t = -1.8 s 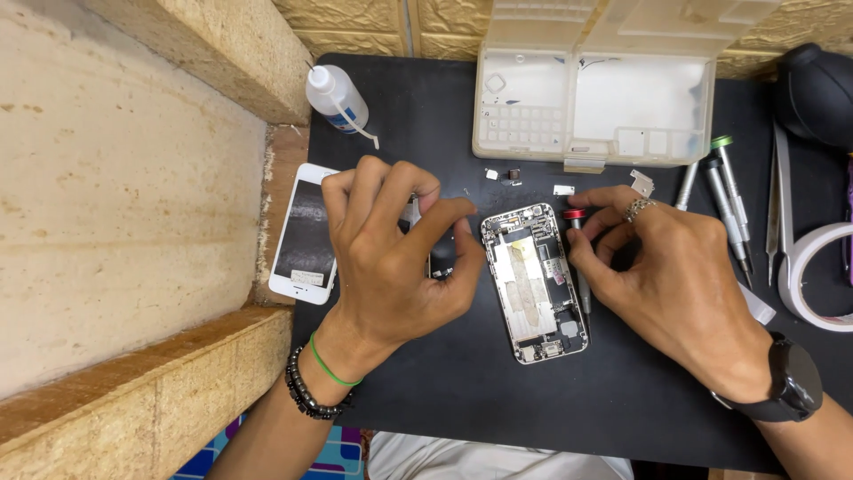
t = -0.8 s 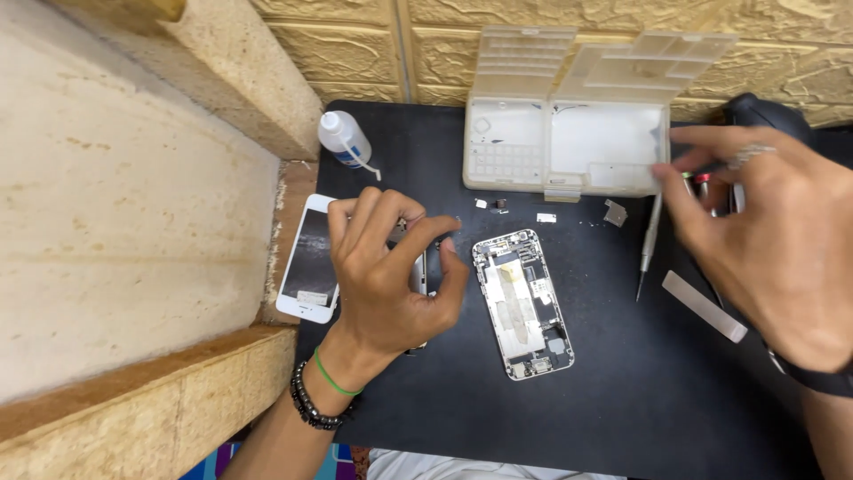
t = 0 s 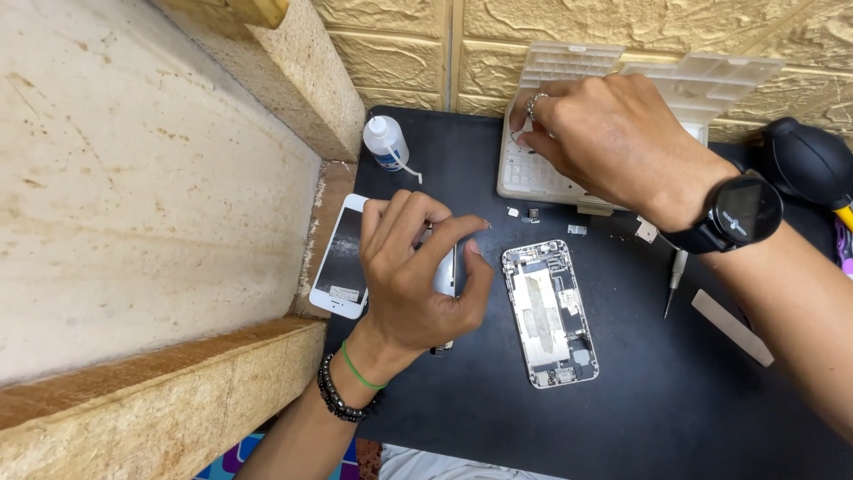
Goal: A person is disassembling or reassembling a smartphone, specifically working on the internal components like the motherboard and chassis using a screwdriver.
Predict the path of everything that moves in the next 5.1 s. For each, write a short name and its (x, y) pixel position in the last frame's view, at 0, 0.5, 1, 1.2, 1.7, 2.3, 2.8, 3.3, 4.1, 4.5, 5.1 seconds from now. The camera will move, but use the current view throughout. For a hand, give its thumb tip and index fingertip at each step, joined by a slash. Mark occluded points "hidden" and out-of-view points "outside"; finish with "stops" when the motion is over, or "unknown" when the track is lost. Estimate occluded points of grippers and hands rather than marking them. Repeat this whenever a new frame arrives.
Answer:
SIM ejector pin: (525, 138) (524, 139) (612, 232) (642, 247) (687, 281) (681, 287) (678, 285) (662, 285) (656, 269) (630, 262) (594, 274)
open phone chassis: (550, 315) (550, 315) (550, 315) (550, 315) (550, 315) (560, 319) (561, 336) (574, 334) (571, 302) (568, 300) (564, 305)
phone logic board: (568, 292) (568, 292) (568, 292) (568, 292) (568, 292) (568, 292) (573, 312) (590, 311) (580, 281) (574, 278) (559, 284)
left hand: (467, 240)/(480, 232) (477, 245)/(487, 235) (524, 313)/(516, 237) (542, 386)/(508, 227) (572, 413)/(537, 247) (571, 397)/(546, 248) (575, 413)/(544, 262) (617, 337)/(569, 261) (546, 249)/(551, 249) (565, 275)/(570, 252) (573, 291)/(556, 264)
right hand: (523, 135)/(560, 132) (522, 134)/(553, 137) (619, 246)/(608, 221) (650, 259)/(639, 242) (693, 277)/(702, 271) (689, 281)/(696, 276) (687, 281)/(687, 276) (671, 289)/(663, 279) (674, 271)/(662, 264) (639, 268)/(626, 245) (597, 277)/(598, 265)

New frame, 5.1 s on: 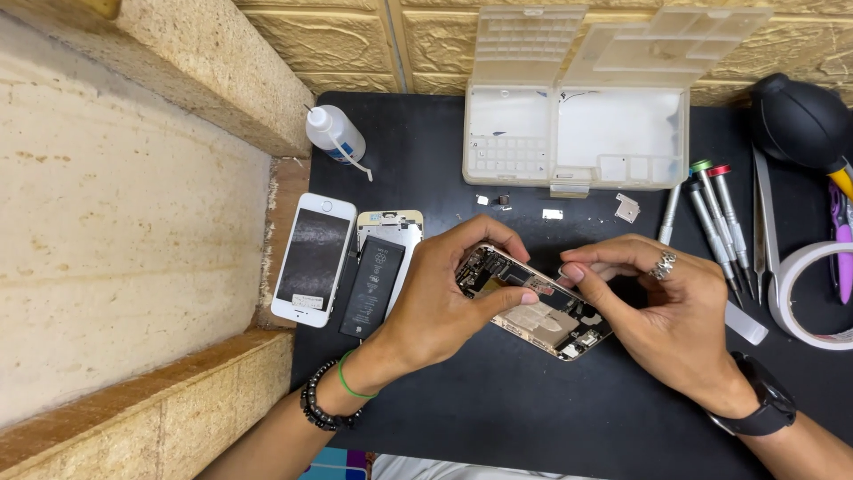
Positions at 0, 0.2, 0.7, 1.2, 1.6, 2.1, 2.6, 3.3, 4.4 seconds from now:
SIM ejector pin: (562, 271) (559, 269) (556, 270) (549, 270) (548, 271) (585, 248) (594, 266) (605, 287) (605, 287)
open phone chassis: (536, 303) (534, 303) (535, 304) (535, 304) (534, 307) (539, 304) (547, 328) (540, 326) (541, 322)
phone logic board: (529, 280) (528, 281) (527, 283) (528, 282) (528, 284) (527, 281) (527, 305) (528, 304) (526, 296)
left hand: (540, 292)/(521, 263) (542, 295)/(514, 268) (542, 296)/(512, 269) (541, 292)/(516, 268) (542, 292)/(514, 268) (535, 294)/(519, 262) (535, 318)/(534, 287) (537, 323)/(530, 244) (535, 320)/(526, 245)
right hand: (567, 271)/(568, 259) (563, 272)/(567, 260) (558, 273)/(562, 260) (559, 275)/(558, 261) (557, 276)/(556, 263) (592, 243)/(589, 232) (617, 295)/(608, 283) (553, 297)/(566, 297) (552, 302)/(531, 285)

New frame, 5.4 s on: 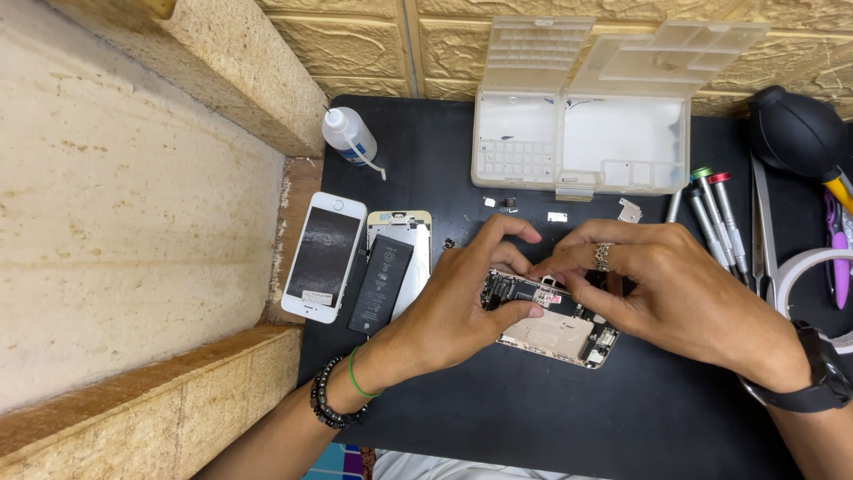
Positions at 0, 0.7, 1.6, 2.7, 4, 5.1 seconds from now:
open phone chassis: (549, 319) (552, 324) (560, 325) (569, 327) (544, 332) (548, 334)
SIM card tray: (548, 283) (574, 137) (521, 122) stops
phone logic board: (536, 293) (536, 293) (546, 293) (568, 301) (559, 312) (559, 312)
left hand: (544, 314)/(535, 244) (532, 304)/(547, 283) (535, 303)/(549, 286) (558, 296)/(552, 264) (502, 257)/(496, 259) (572, 321)/(554, 327)
right hand: (559, 284)/(533, 275) (585, 134)/(576, 131) (587, 258)/(584, 234) (604, 349)/(597, 321) (574, 369)/(587, 346) (586, 364)/(589, 350)

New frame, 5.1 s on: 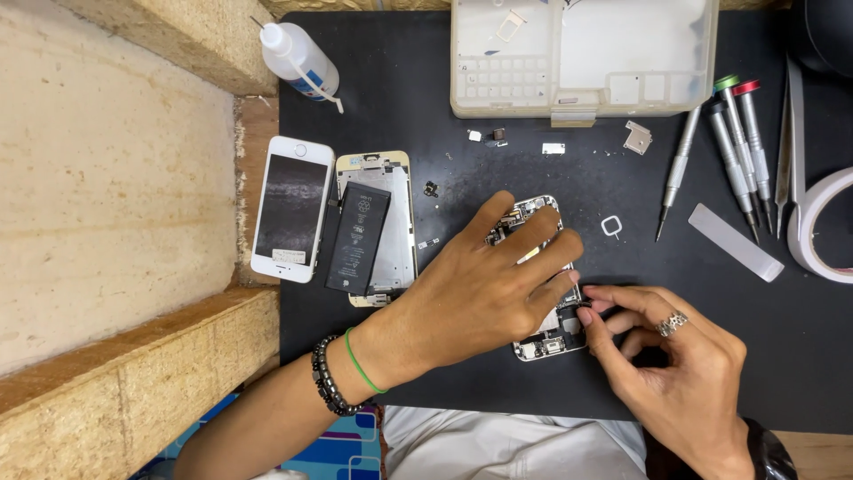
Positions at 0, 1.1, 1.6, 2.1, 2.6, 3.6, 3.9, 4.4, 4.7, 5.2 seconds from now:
phone logic board: (557, 254) (557, 254) (557, 254) (557, 254) (557, 254) (513, 228) (510, 229) (515, 227) (520, 224) (556, 234)
left hand: (571, 264)/(551, 271) (558, 252)/(545, 260) (554, 258)/(540, 259) (566, 258)/(541, 259) (506, 219)/(491, 200) (458, 245)/(467, 208) (446, 231)/(457, 201) (456, 246)/(451, 220) (483, 245)/(462, 222) (444, 209)/(454, 192)
right hand: (586, 309)/(590, 294) (579, 304)/(583, 280) (583, 306)/(582, 275) (561, 308)/(577, 275) (538, 297)/(573, 276) (520, 226)/(521, 215) (516, 215)/(548, 224) (516, 214)/(531, 207) (520, 210)/(535, 200) (538, 182)/(554, 171)

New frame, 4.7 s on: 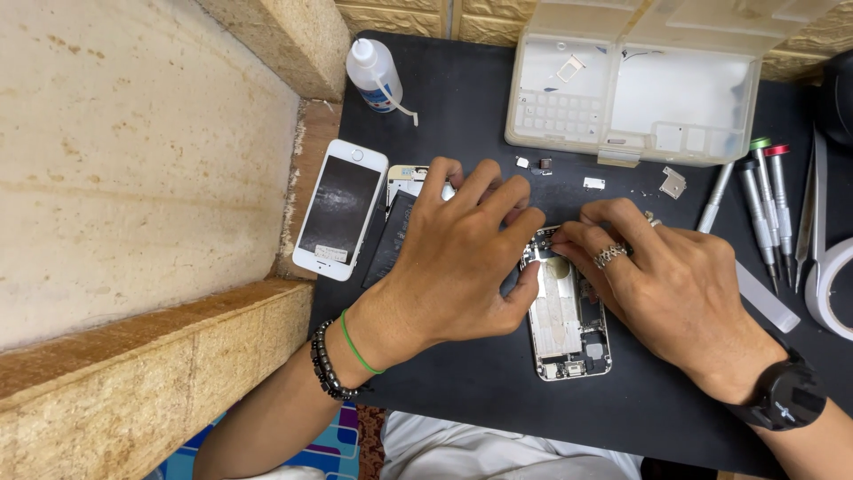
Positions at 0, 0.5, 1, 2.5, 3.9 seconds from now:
phone logic board: (557, 248) (597, 262) (603, 255) (719, 85) (685, 98)
left hand: (529, 262)/(514, 238) (502, 223)/(516, 209) (506, 219)/(519, 208) (510, 224)/(524, 214) (497, 193)/(506, 206)
right hand: (561, 235)/(577, 227) (585, 210)/(601, 201) (601, 227)/(606, 209) (778, 46)/(779, 50) (719, 87)/(741, 83)

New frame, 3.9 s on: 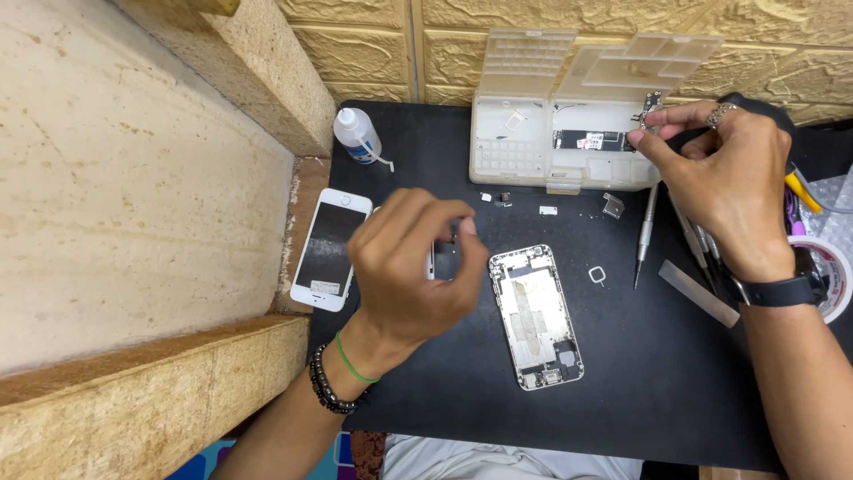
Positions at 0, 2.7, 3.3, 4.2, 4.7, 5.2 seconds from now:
right hand: (636, 129)/(653, 124) (675, 267)/(694, 272) (668, 269)/(688, 274) (649, 259)/(664, 265) (654, 254)/(671, 261) (684, 256)/(704, 261)

